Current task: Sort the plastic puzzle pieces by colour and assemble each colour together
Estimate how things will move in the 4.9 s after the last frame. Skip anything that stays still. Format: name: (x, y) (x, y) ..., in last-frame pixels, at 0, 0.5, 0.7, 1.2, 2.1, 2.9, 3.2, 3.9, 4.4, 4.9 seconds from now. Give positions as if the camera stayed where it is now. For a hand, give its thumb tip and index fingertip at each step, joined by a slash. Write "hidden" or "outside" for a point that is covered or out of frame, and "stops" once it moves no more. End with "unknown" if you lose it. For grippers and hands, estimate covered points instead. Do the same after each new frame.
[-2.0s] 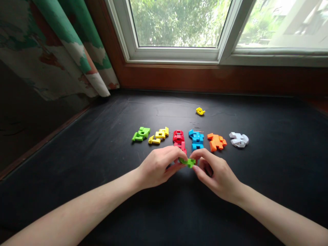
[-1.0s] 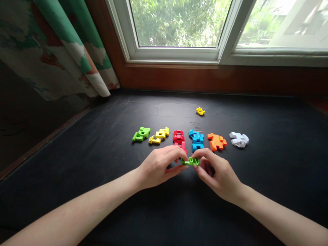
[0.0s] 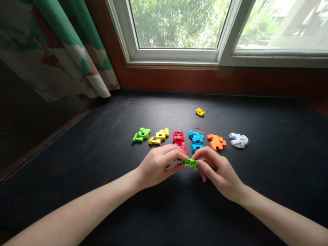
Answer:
green plastic puzzle piece: (190, 163) (190, 161) (191, 160) (190, 160) (141, 146) (140, 143) stops
yellow plastic puzzle piece: (200, 112) (200, 112) (200, 112) (200, 112) (200, 112) (200, 112) (200, 112) (202, 111) (192, 167) (193, 168)
left hand: (186, 165)/(188, 162) (185, 164)/(189, 160) (187, 164)/(191, 159) (188, 165)/(192, 157) (141, 149)/(140, 146) (138, 144)/(139, 140) (145, 150)/(148, 145) (188, 171)/(198, 169) (190, 168)/(188, 163) (190, 170)/(189, 165)
right hand: (197, 161)/(194, 162) (197, 160)/(197, 161) (198, 160)/(198, 161) (195, 161)/(196, 161) (196, 163)/(194, 161) (195, 164)/(193, 162) (210, 139)/(207, 139) (203, 114)/(205, 114) (200, 172)/(193, 166) (199, 172)/(196, 170)

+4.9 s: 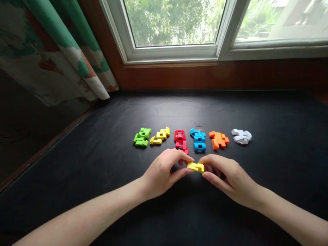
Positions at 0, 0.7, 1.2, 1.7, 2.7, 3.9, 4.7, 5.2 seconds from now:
yellow plastic puzzle piece: (196, 167) (198, 170) (198, 168) (198, 169) (198, 171) (197, 174) (197, 179) (196, 175)
left hand: (193, 169)/(192, 164) (195, 177)/(196, 169) (191, 175)/(195, 165) (191, 174)/(194, 165) (191, 176)/(193, 168) (196, 180)/(196, 170) (201, 188)/(198, 173) (196, 183)/(195, 170)
right hand: (202, 171)/(199, 169) (202, 175)/(199, 173) (204, 175)/(198, 168) (205, 174)/(199, 168) (205, 175)/(201, 170) (203, 179)/(204, 173) (201, 183)/(199, 178) (201, 180)/(200, 175)

